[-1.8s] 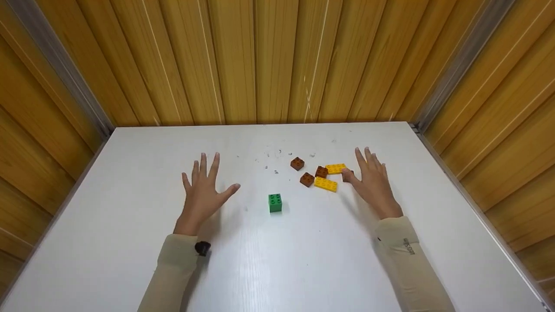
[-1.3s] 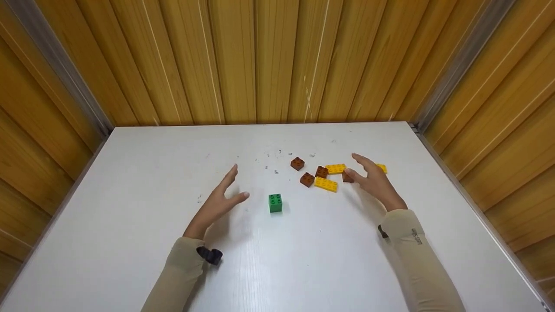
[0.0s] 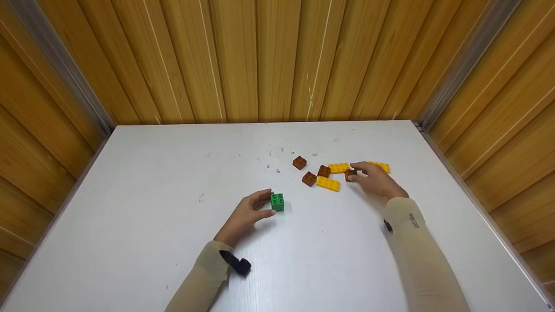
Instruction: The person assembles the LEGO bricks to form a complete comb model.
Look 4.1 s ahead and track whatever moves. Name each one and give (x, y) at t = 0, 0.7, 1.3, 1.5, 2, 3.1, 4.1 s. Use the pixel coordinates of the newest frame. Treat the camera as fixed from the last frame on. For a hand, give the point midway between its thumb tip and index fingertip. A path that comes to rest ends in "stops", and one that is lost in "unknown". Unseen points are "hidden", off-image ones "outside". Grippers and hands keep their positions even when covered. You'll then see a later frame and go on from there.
brown square LEGO brick: (350, 175) (351, 176) (351, 178) (351, 178) (350, 178) (343, 177) (315, 180)
right hand: (354, 174) (354, 179) (354, 182) (354, 182) (354, 182) (347, 179) (318, 184)

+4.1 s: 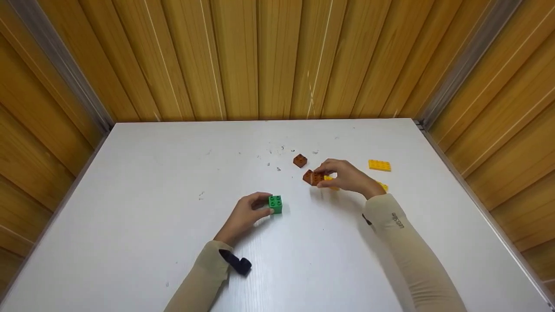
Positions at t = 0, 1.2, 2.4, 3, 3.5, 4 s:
brown square LEGO brick: (317, 179) (291, 188) (278, 198) stops
right hand: (319, 182) (294, 194) (280, 203) stops

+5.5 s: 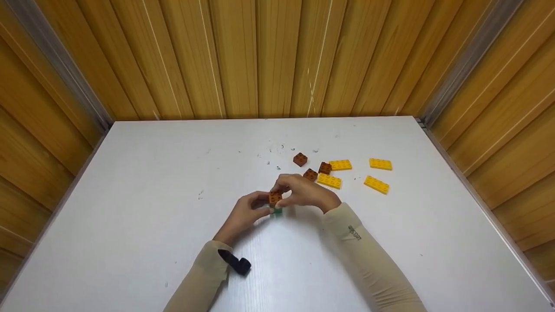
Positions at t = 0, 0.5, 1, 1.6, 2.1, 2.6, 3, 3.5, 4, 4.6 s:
right hand: (280, 203) (279, 204) (286, 198) (308, 188) (321, 183) (328, 181) (332, 182) (332, 184) stops

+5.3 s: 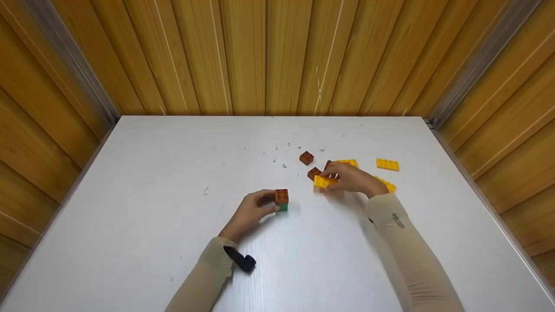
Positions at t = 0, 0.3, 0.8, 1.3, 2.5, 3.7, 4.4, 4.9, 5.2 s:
yellow rectangular LEGO plate: (325, 182) (320, 184) (314, 183) (307, 184) (291, 191) (288, 192) stops
right hand: (328, 186) (323, 187) (317, 188) (309, 190) (295, 196) (291, 197) stops

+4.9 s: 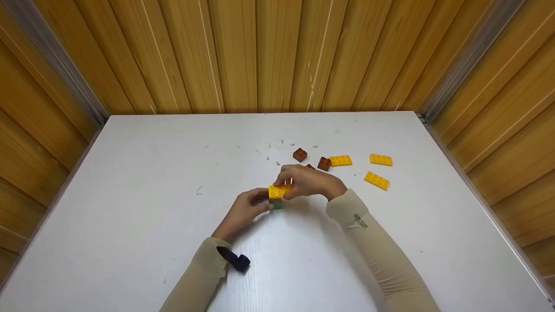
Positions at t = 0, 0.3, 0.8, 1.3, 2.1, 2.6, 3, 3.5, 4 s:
right hand: (284, 196) (285, 196) (285, 196) (285, 195) (288, 186) (299, 177) (306, 172) (310, 170) (311, 172)

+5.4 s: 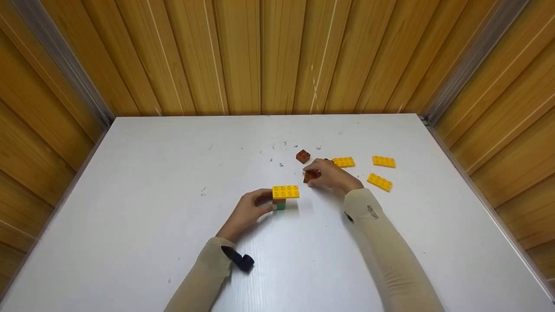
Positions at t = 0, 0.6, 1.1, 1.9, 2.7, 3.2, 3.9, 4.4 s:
brown square LEGO brick: (310, 176) (309, 176) (308, 175) (307, 171) (299, 170) (292, 175) (285, 182) (281, 186)
right hand: (310, 181) (311, 180) (310, 179) (308, 175) (301, 174) (294, 180) (287, 187) (284, 190)

